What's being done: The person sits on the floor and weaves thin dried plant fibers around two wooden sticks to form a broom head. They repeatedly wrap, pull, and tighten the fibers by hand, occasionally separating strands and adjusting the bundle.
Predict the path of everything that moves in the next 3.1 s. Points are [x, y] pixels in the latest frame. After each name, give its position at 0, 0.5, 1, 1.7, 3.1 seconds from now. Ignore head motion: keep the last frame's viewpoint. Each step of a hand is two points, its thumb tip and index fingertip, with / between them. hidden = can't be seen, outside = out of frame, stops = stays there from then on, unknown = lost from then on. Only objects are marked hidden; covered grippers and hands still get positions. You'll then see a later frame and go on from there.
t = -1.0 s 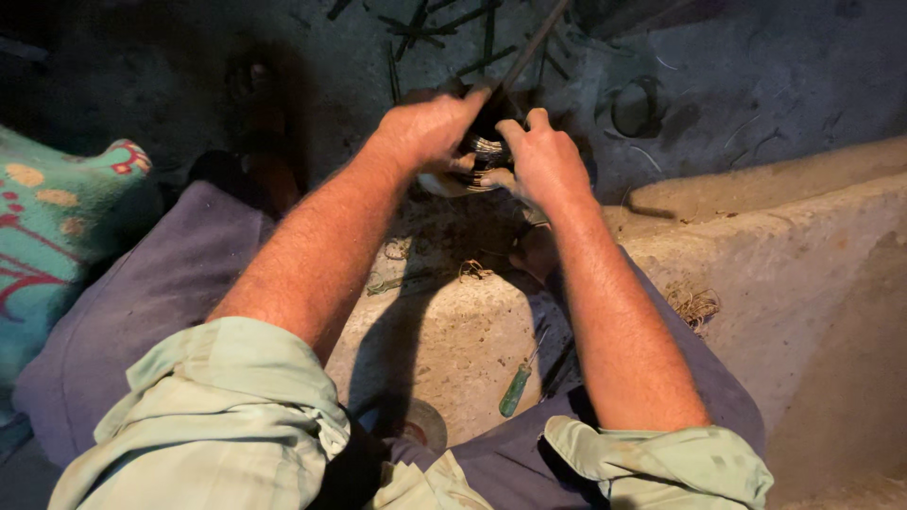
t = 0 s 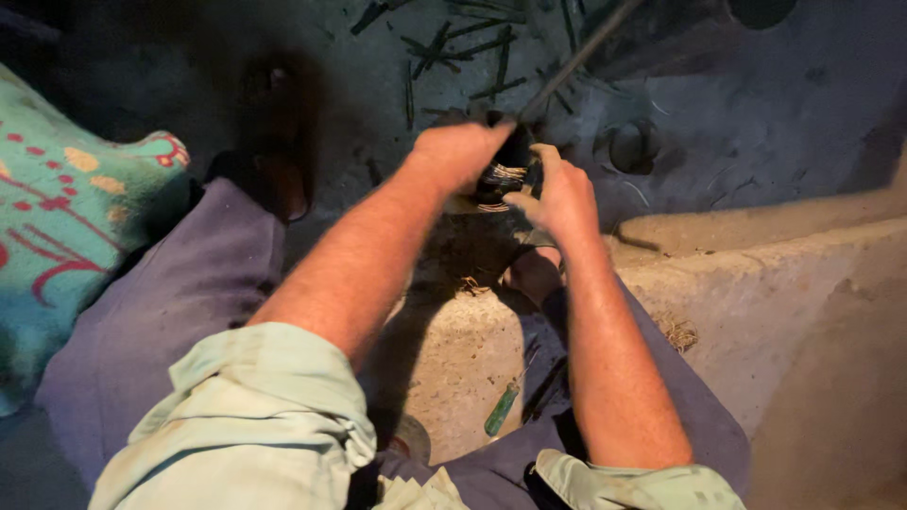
cylindrical motor housing with wire windings: [502, 173] [490, 183] [493, 177] [497, 181] [480, 253]
long metal rod: [578, 60] [579, 58] [578, 59] [586, 56] [722, 350]
left hand: [488, 158]/[516, 115] [509, 143]/[530, 102] [506, 149]/[521, 110] [512, 145]/[531, 104] [459, 252]/[463, 209]
right hand: [509, 196]/[534, 143] [498, 198]/[525, 140] [500, 191]/[527, 140] [500, 193]/[531, 131] [485, 273]/[509, 263]

